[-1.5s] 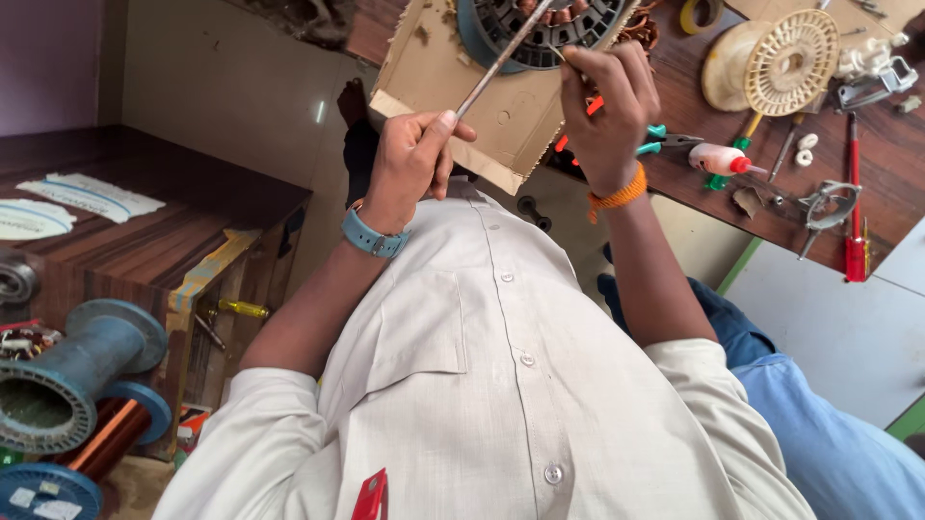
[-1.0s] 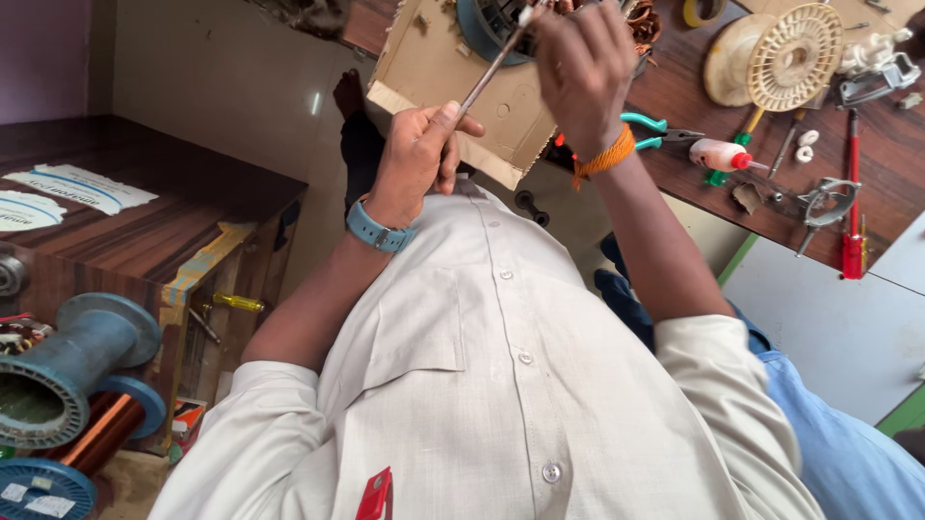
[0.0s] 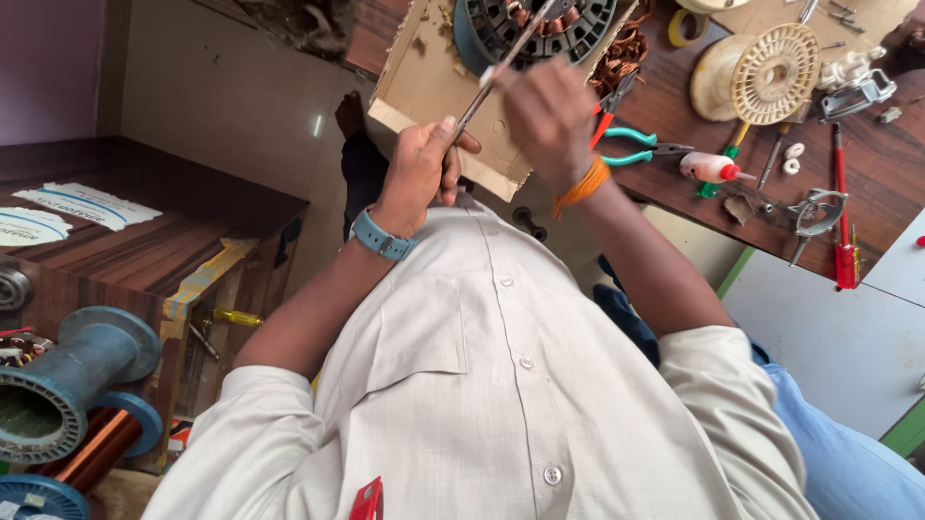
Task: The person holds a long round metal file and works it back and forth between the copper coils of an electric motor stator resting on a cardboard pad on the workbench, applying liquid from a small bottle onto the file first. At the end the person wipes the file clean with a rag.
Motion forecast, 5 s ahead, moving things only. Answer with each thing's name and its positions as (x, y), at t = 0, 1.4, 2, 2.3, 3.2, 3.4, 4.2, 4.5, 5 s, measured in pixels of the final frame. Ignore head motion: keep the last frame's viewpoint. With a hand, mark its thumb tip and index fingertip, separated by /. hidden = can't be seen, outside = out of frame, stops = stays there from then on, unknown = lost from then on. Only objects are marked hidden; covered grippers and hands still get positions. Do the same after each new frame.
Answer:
long thin metal rod: (502, 68) (504, 68) (506, 76) (520, 68) (514, 71) (518, 64) (449, 18) (462, 30) (453, 25)
small flat scraper blade: (488, 75) (509, 81) (517, 56) (527, 52) (492, 90) (521, 45) (476, 38) (480, 45) (451, 72)
left hand: (449, 118)/(473, 152) (457, 119)/(460, 137) (455, 121)/(473, 146) (464, 125)/(486, 150) (459, 119)/(481, 145) (449, 123)/(467, 145) (385, 84)/(404, 108) (396, 98)/(408, 124) (390, 95)/(410, 118)
right hand: (523, 74)/(511, 55) (526, 94)/(522, 82) (513, 85)/(509, 77) (524, 86)/(517, 75) (514, 91)/(515, 97) (504, 85)/(512, 82) (485, 63)/(493, 55) (479, 68)/(491, 65) (477, 62)/(487, 54)

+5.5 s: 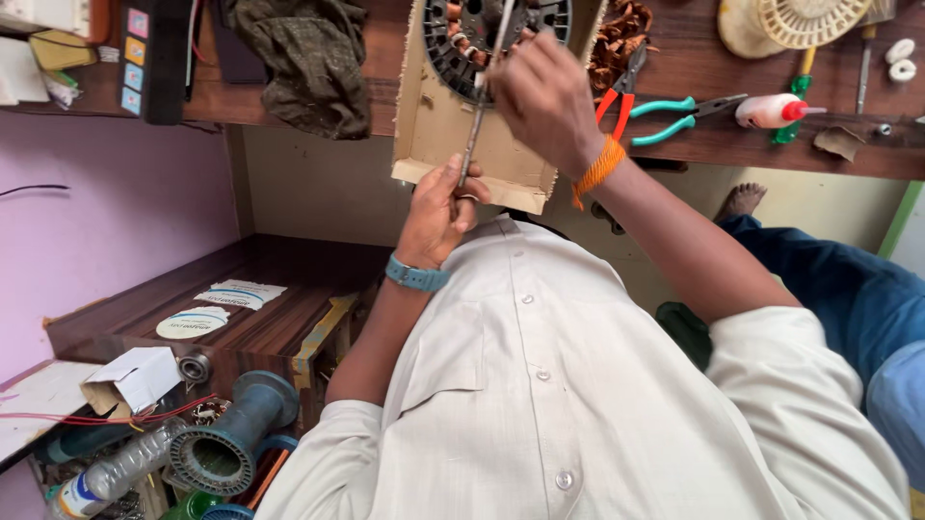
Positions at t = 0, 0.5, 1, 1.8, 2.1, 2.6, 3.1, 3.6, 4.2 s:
long thin metal rod: (487, 82) (493, 78) (496, 79) (513, 69) (509, 76) (510, 87) (494, 78) (504, 86) (509, 82)
small flat scraper blade: (481, 78) (486, 74) (477, 128) (492, 90) (475, 135) (504, 54) (513, 31) (503, 40) (509, 43)
left hand: (450, 155)/(474, 171) (462, 155)/(488, 176) (462, 149)/(487, 173) (476, 144)/(501, 169) (472, 140)/(501, 166) (476, 143)/(505, 166) (474, 148)/(483, 145) (478, 151)/(498, 168) (475, 153)/(493, 176)
right hand: (492, 97)/(492, 91) (501, 82)/(498, 80) (502, 106)/(508, 107) (514, 80)/(512, 81) (494, 111)/(487, 109) (515, 69)/(516, 72) (533, 34)/(526, 29) (513, 62)/(505, 63) (523, 72)/(505, 69)

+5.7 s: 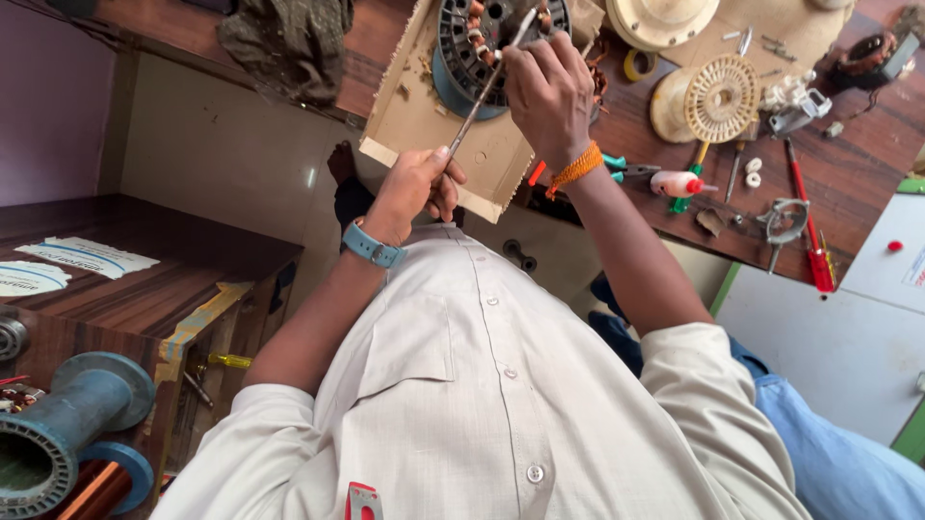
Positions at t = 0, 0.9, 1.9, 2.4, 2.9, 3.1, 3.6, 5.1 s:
long thin metal rod: (486, 91) (490, 71) (498, 83) (494, 87) (486, 90) (485, 81) (492, 82) (500, 81)
small flat scraper blade: (499, 55) (472, 86) (505, 64) (479, 95) (490, 68) (479, 86) (462, 123) (472, 119)
left hand: (441, 147)/(458, 178) (439, 145)/(456, 163) (455, 150)/(475, 169) (453, 149)/(472, 165) (457, 153)/(443, 151) (449, 148)/(444, 155) (459, 151)/(458, 164) (467, 153)/(461, 159)
right hand: (506, 71)/(505, 62) (489, 95)/(481, 90) (512, 89)/(502, 82) (503, 90)/(496, 87) (500, 81)/(497, 76) (493, 96)/(487, 92) (488, 102)/(483, 102) (504, 103)/(493, 94)

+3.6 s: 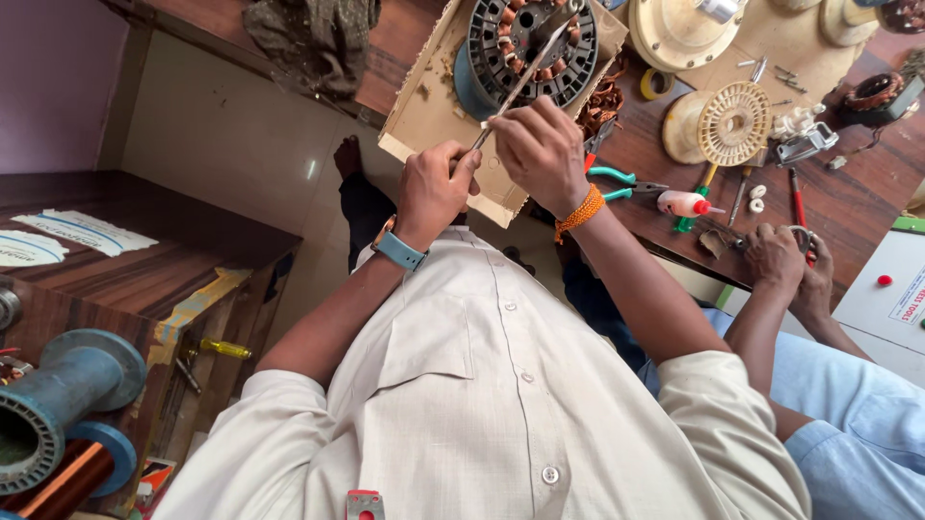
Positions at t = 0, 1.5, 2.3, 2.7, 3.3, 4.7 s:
small flat scraper blade: (486, 126) (496, 122) (539, 67) (502, 120) (530, 81) (528, 81)
left hand: (479, 153)/(476, 167) (487, 156)/(480, 162) (497, 153)/(481, 163) (494, 153)/(487, 160) (496, 155)/(495, 170) (488, 151)/(488, 163)
right hand: (513, 107)/(509, 107) (529, 109)/(520, 100) (545, 84)/(541, 82) (526, 106)/(520, 105) (539, 92)/(532, 88) (540, 90)/(539, 85)

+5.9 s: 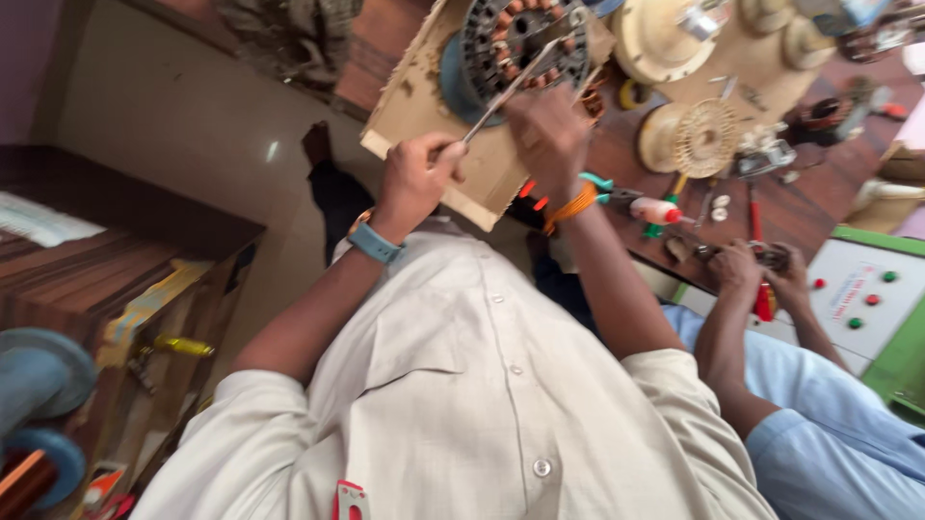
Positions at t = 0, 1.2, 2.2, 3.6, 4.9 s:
long thin metal rod: (506, 94) (497, 88) (517, 136) (458, 79) outside
small flat scraper blade: hidden (466, 116) (613, 143) (601, 138) (601, 138)
left hand: (462, 145)/(465, 153) (442, 136)/(457, 168) (444, 177)/(461, 205) (353, 113)/(371, 140) (354, 69)/(384, 63)
right hand: (516, 109)/(512, 103) (504, 97)/(497, 93) (621, 154)/(633, 135) (500, 159)/(485, 147) (389, 100)/(377, 112)

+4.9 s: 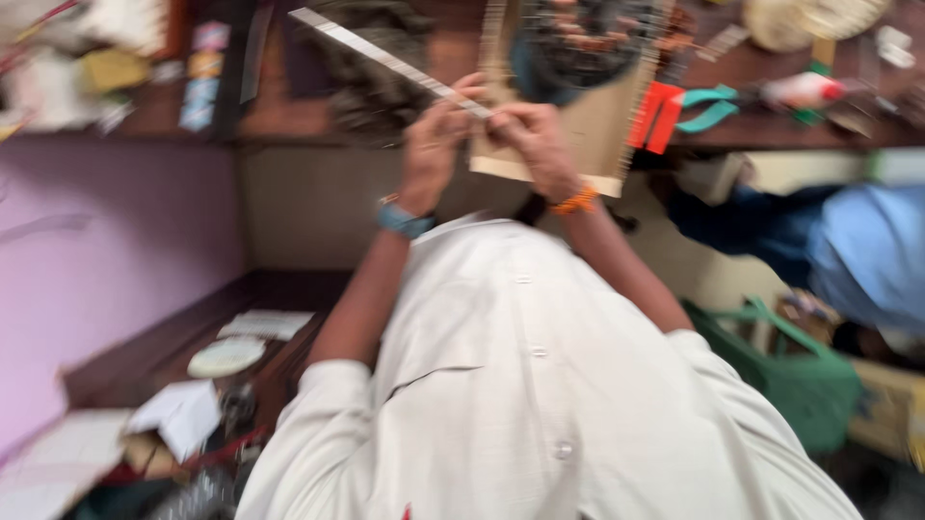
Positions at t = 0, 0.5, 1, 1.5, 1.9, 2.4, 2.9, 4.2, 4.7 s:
long thin metal rod: (397, 65) (423, 73) (431, 31) outside outside (352, 20) (325, 86) (338, 40) (398, 69)
dark olive rag: (370, 69) (370, 69) (371, 56) (413, 55) (419, 55) (411, 42) (290, 37) (347, 24) (406, 49)
left hand: (453, 109)/(474, 90) (374, 108)/(349, 89) (336, 83)/(327, 68) (341, 71)/(378, 50) (412, 74)/(409, 36) (377, 51)/(387, 34) (213, 46)/(218, 0) (308, 25)/(322, 6) (392, 61)/(387, 37)
right hand: (489, 118)/(481, 134) (492, 166)/(490, 187) (514, 121)/(505, 132) (462, 48)/(458, 75) (432, 61)/(445, 77) (412, 77)/(417, 77) (425, 143)/(445, 171) (436, 95)/(428, 70) (457, 38)/(474, 55)

